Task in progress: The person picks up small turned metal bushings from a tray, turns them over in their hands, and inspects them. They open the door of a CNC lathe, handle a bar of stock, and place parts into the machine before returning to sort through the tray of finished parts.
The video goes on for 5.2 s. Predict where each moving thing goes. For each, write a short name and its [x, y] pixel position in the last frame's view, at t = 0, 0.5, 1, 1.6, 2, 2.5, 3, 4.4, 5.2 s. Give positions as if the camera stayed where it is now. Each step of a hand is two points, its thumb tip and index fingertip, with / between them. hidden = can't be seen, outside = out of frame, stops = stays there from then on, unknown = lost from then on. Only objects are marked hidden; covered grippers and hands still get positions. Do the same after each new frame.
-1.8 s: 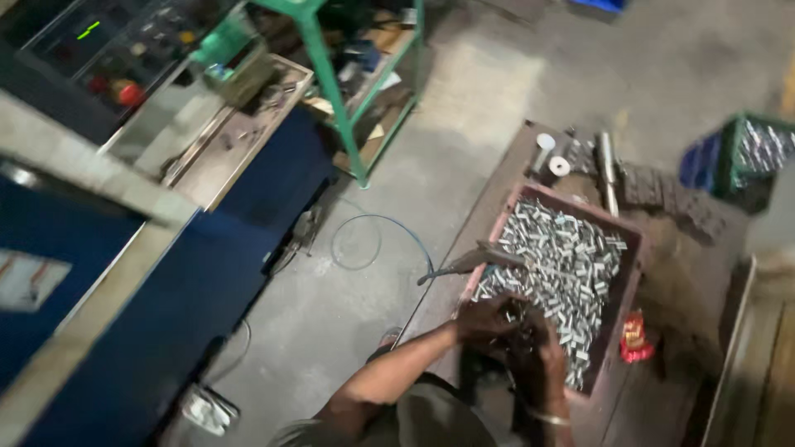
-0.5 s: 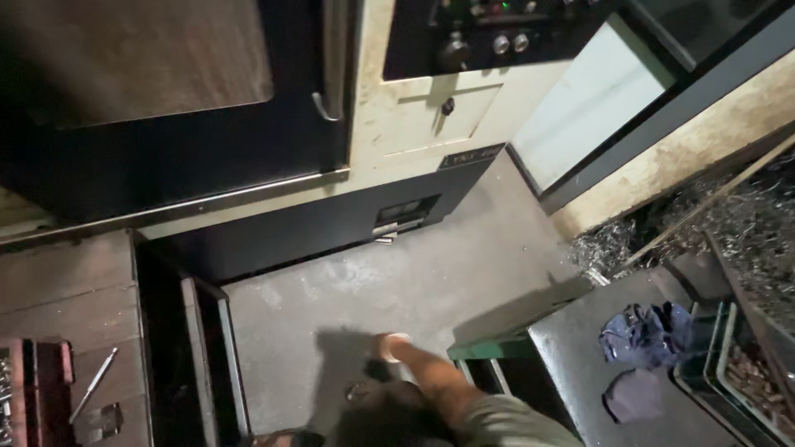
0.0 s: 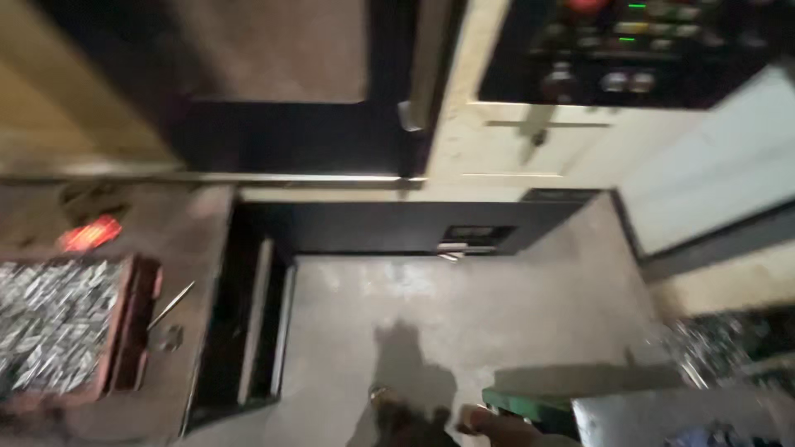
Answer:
right hand: [444, 413]/[446, 412] [231, 442]/[253, 427] outside outside outside outside outside outside unknown

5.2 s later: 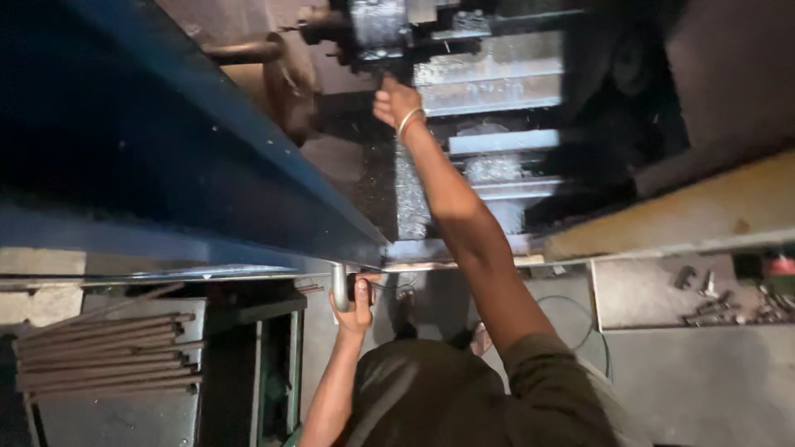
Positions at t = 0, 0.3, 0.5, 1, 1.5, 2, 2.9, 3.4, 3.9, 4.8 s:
blue sliding lathe door: [143, 168] [109, 183] [110, 189] [113, 204] [190, 211] [250, 223] [154, 221] hidden hidden [207, 243]
small turned metal bushing: hidden hidden [360, 84] [496, 192] [637, 303] [641, 320] [648, 350] outside hidden hidden
left hand: [363, 281]/[375, 277] [341, 286]/[353, 282] [333, 288]/[345, 284] [303, 288]/[314, 282] [251, 277]/[253, 272] [218, 271]/[201, 276] [227, 280]/[233, 270] unknown
right hand: [381, 63]/[373, 76] [361, 61]/[351, 63] [336, 57]/[330, 60] [423, 218]/[426, 209] [628, 303]/[639, 292] outside [651, 349]/[648, 350] outside outside [534, 238]/[479, 245]

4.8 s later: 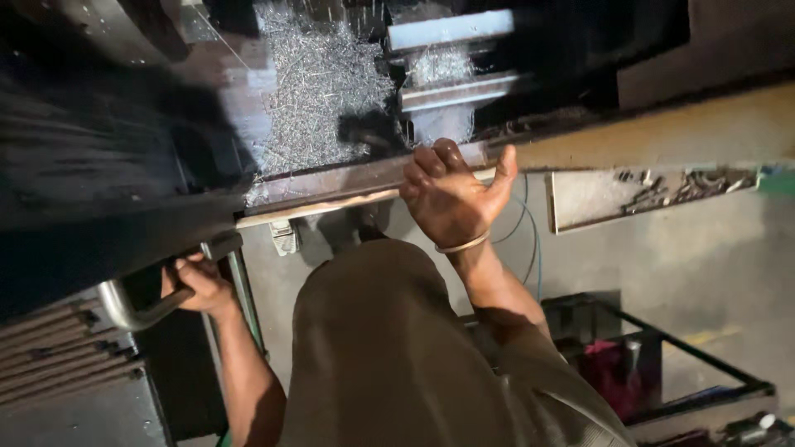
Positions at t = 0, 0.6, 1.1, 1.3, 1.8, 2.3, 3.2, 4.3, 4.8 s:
blue sliding lathe door: [87, 205] [2, 264] [1, 288] [15, 288] [28, 309] [28, 302] [11, 225] [603, 205] [708, 414]
left hand: [177, 255]/[193, 256] [175, 259]/[188, 252] [162, 259]/[171, 246] [166, 259]/[173, 245] [172, 256]/[179, 244] [171, 260]/[181, 249] [211, 236]/[218, 235] [561, 178]/[550, 181] [555, 165]/[552, 162]
right hand: [512, 150]/[453, 166] outside outside outside outside outside [356, 88]/[359, 61] [698, 214]/[741, 197] [458, 409]/[458, 407]

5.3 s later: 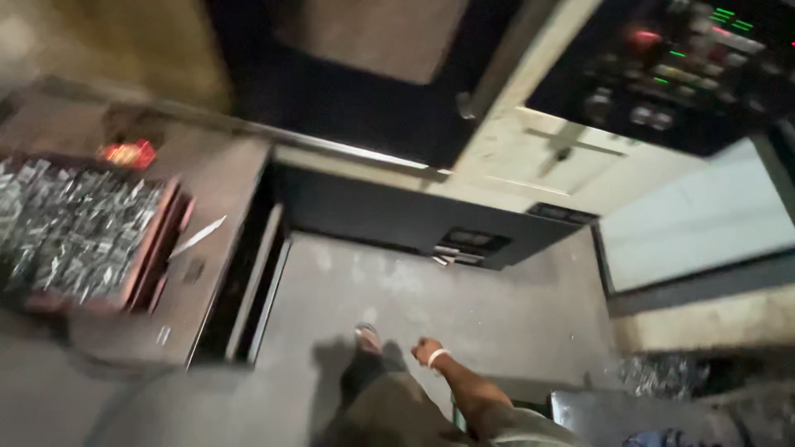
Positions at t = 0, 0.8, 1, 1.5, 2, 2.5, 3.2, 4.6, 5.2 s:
slim steel plug gauge: [199, 236] [199, 236] [199, 236] [199, 236] [199, 236] [185, 267] [207, 268] [224, 242] [257, 263]
small turned metal bushing: [163, 335] [163, 335] [163, 335] [163, 335] [149, 339] [230, 333] [191, 288] [189, 268] [156, 334]
left hand: [200, 417]/[187, 419] [450, 219]/[449, 212] [379, 269]/[376, 270] [193, 397]/[193, 418] [167, 344]/[166, 339] [241, 334]/[236, 335] [196, 308]/[193, 306] [189, 294]/[193, 291] [159, 357]/[157, 355]
right hand: [398, 342]/[404, 346] [427, 280]/[430, 285] [433, 319]/[438, 327] [352, 257]/[352, 263] [210, 258]/[210, 259] [197, 262]/[188, 262] [226, 269]/[209, 267] [227, 253]/[215, 244] [243, 267]/[233, 267]

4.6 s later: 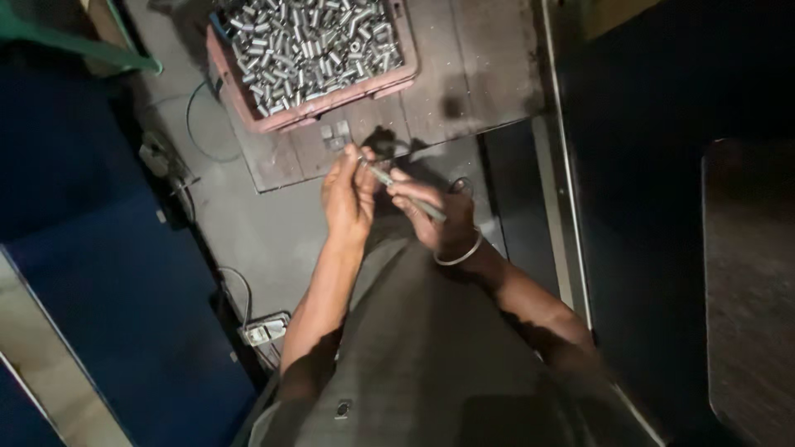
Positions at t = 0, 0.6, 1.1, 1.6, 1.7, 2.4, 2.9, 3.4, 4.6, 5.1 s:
black sliding lathe door: [689, 223] [689, 223] [689, 223] [689, 223] [689, 223] [689, 223] [689, 223] [689, 223] outside outside
slim steel plug gauge: [404, 192] [402, 231] [389, 126] [378, 169] [375, 170] [412, 119] [434, 87] [434, 87] hidden hidden
small flat snap gauge: [335, 134] [335, 134] [340, 129] [347, 183] [348, 183] [383, 111] [383, 113] hidden hidden hidden
small turned metal bushing: [361, 158] [292, 157] [334, 180] [341, 185] [345, 184] [336, 247] [333, 287] hidden hidden hidden
left hand: [348, 151]/[354, 150] [285, 154]/[287, 149] [333, 183]/[329, 167] [342, 187]/[332, 162] [348, 191]/[338, 161] [339, 268]/[330, 232] [328, 323]/[330, 280] [356, 126]/[363, 104] unknown
right hand: [395, 198]/[396, 185] [391, 215]/[384, 210] [344, 133]/[347, 128] [368, 187]/[371, 178] [365, 190]/[368, 182] [390, 111]/[392, 103] [401, 118]/[392, 98] [520, 181]/[534, 158] outside outside

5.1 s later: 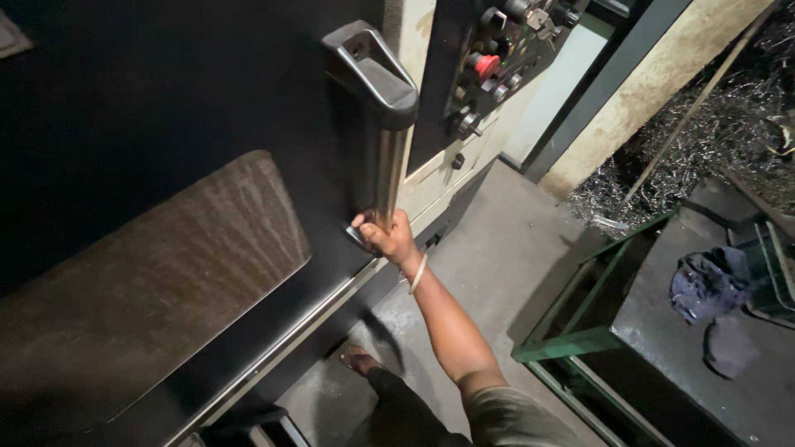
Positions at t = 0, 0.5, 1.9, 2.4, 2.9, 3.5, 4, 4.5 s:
black sliding lathe door: [199, 211] [210, 212] [212, 196] [213, 199] [206, 206] [231, 192] [197, 188] outside
right hand: [365, 227]/[358, 225] [364, 229]/[359, 228] [361, 236]/[375, 198] [363, 240]/[377, 204] [361, 243]/[367, 215] [356, 252]/[366, 220] [321, 293]/[312, 267] [220, 181]/[217, 194]

